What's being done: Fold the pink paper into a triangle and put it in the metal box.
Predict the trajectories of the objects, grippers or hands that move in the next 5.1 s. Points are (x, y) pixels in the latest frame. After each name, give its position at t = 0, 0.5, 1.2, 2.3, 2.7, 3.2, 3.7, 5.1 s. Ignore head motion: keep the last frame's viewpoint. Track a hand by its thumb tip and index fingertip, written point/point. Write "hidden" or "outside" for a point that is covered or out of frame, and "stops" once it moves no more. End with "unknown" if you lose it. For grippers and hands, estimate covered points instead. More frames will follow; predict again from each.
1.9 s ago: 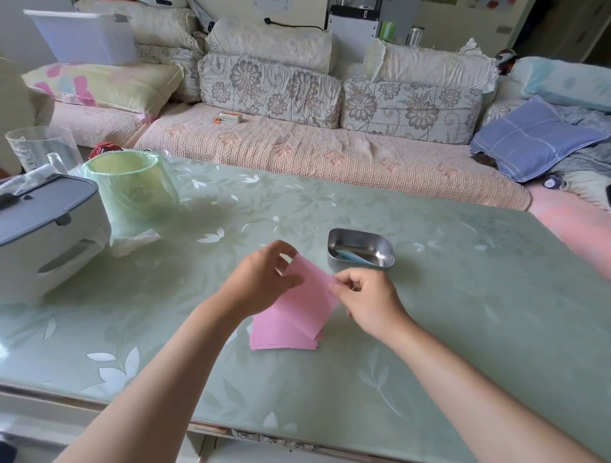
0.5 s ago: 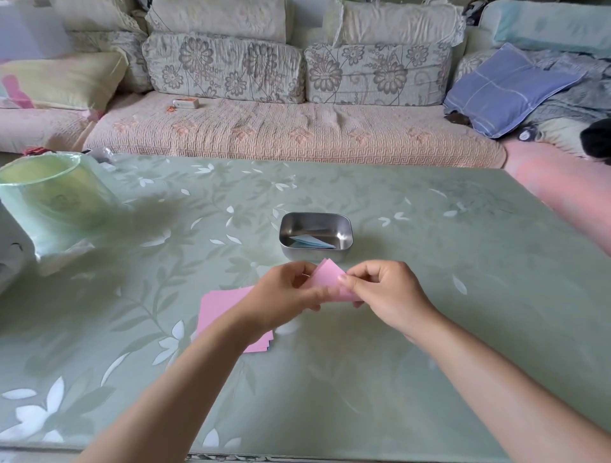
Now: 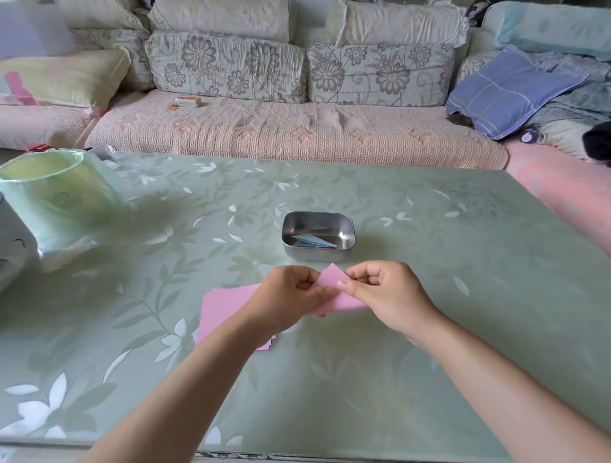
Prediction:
pink paper sheet: (334, 290) (335, 298) (335, 295) (334, 317) (325, 318) (330, 321) stops
left hand: (338, 284)/(331, 293) (337, 281)/(329, 287) (337, 277)/(345, 269) (323, 302)/(320, 287) (334, 319)/(336, 317) (330, 324)/(335, 314) (336, 368)/(338, 339) (308, 355)/(293, 344)
right hand: (338, 283)/(339, 281) (340, 285)/(340, 293) (344, 282)/(346, 299) (336, 293)/(342, 312) (330, 291)/(343, 314) (347, 303)/(322, 307) (347, 313)/(326, 312) (367, 354)/(342, 340)

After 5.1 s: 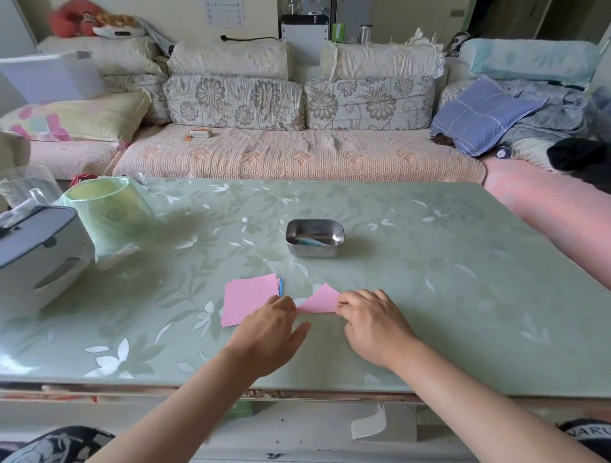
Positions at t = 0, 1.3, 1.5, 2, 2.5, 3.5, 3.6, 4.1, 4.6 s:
pink paper sheet: (323, 301) (335, 299) (337, 299) (337, 303) (331, 302) (330, 283) (330, 285) (324, 280) (313, 274)
left hand: (307, 320)/(296, 317) (350, 327)/(347, 306) (351, 327)/(347, 305) (332, 307)/(339, 287) (334, 310)/(334, 286) (327, 271)/(328, 274) (329, 272)/(329, 274) (317, 270)/(320, 274) (304, 265)/(308, 268)
right hand: (353, 320)/(335, 314) (360, 317)/(348, 314) (373, 314)/(359, 311) (362, 306)/(358, 298) (349, 307)/(346, 303) (343, 275)/(342, 276) (339, 274)/(338, 276) (343, 273)/(346, 274) (343, 268)/(345, 265)

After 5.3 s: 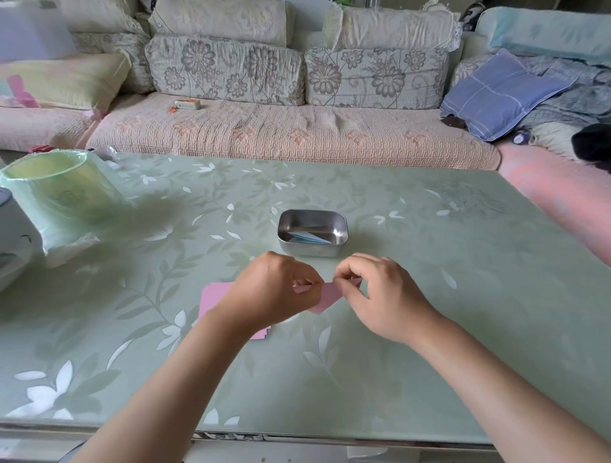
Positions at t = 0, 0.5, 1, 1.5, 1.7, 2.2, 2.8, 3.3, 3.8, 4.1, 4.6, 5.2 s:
pink paper sheet: (327, 295) (331, 287) (324, 299) (312, 275) (318, 276) (321, 275) (328, 276) (330, 282) (339, 293) (338, 314) (332, 321) (341, 317)
left hand: (314, 284)/(317, 292) (277, 284)/(282, 289) (323, 282)/(323, 286) (297, 266)/(300, 270) (306, 268)/(308, 272) (311, 272)/(316, 272) (325, 272)/(335, 273) (330, 267)/(330, 281) (327, 278)/(325, 274) (324, 301)/(322, 303) (318, 309)/(325, 303) (315, 329)/(344, 324)
right hand: (339, 281)/(340, 286) (356, 268)/(357, 277) (338, 279)/(340, 285) (352, 278)/(339, 259) (337, 296)/(328, 273) (342, 289)/(329, 275) (336, 274)/(343, 280) (336, 274)/(336, 280) (340, 285)/(344, 291) (336, 302)/(341, 308) (324, 313)/(336, 301) (336, 318)/(341, 303)

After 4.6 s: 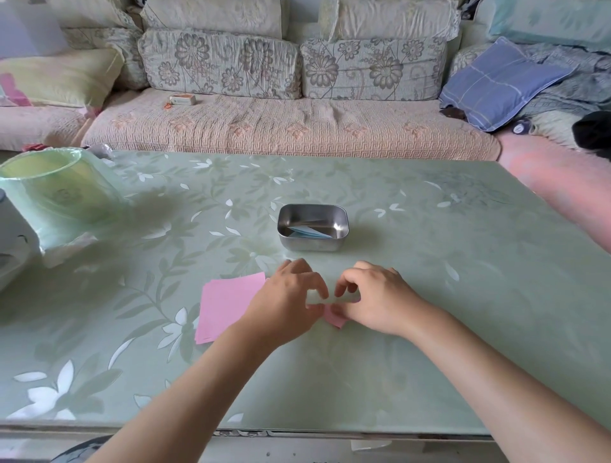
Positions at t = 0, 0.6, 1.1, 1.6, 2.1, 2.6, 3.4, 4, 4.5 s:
pink paper sheet: (334, 316) (343, 311) (345, 310) (344, 314) (347, 311) (344, 313) (344, 311) stops
left hand: (320, 304)/(327, 297) (318, 324)/(347, 319) (331, 339)/(349, 321) (349, 328)/(361, 310) (337, 337)/(351, 323) (337, 325)/(348, 320) (331, 320)/(334, 321) (347, 329)/(356, 323) (335, 346)/(350, 328)
right hand: (326, 308)/(338, 296) (339, 313)/(343, 298) (343, 306)/(349, 293) (368, 288)/(352, 295) (357, 298)/(351, 295) (350, 302)/(347, 293) (342, 309)/(347, 306) (338, 308)/(345, 304) (338, 310)/(344, 302)

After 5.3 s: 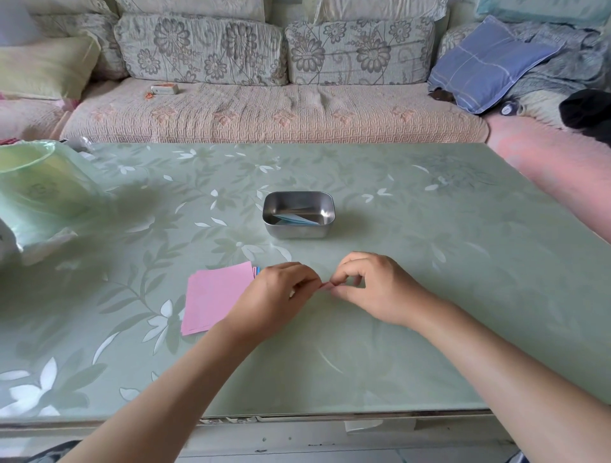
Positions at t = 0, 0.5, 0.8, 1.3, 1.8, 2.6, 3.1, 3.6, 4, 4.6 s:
pink paper sheet: (327, 286) (320, 276) (323, 280) (323, 290) (315, 303) (319, 306) (315, 288) (315, 290) (316, 293) (295, 268)
left hand: (314, 282)/(315, 290) (327, 273)/(321, 272) (326, 273)/(322, 274) (322, 278)/(326, 273) (315, 284)/(315, 285) (312, 284)/(315, 285) (310, 269)/(311, 277) (315, 275)/(313, 279) (318, 273)/(319, 279) (284, 257)/(286, 262)
right hand: (327, 292)/(329, 291) (320, 274)/(330, 279) (331, 274)/(331, 281) (327, 281)/(333, 288) (318, 284)/(320, 289) (323, 287)/(326, 294) (327, 276)/(324, 282) (327, 276)/(323, 281) (328, 277)/(328, 280) (346, 265)/(348, 268)

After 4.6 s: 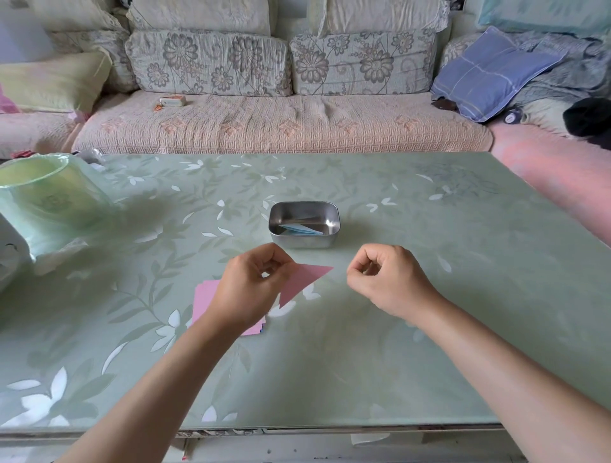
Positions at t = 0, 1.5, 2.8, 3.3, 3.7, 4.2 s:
pink paper sheet: (301, 279) (315, 280) (340, 269) (320, 256) (280, 219) (269, 219)
left hand: (290, 267)/(292, 272) (307, 266)/(312, 269) (283, 281)/(289, 288) (314, 247)/(312, 252) (267, 218)/(267, 222) (259, 220)/(256, 227)
right hand: (352, 276)/(353, 279) (336, 269)/(338, 277) (349, 251)/(346, 258) (323, 253)/(322, 261) (310, 206)/(303, 210) (299, 235)/(308, 230)

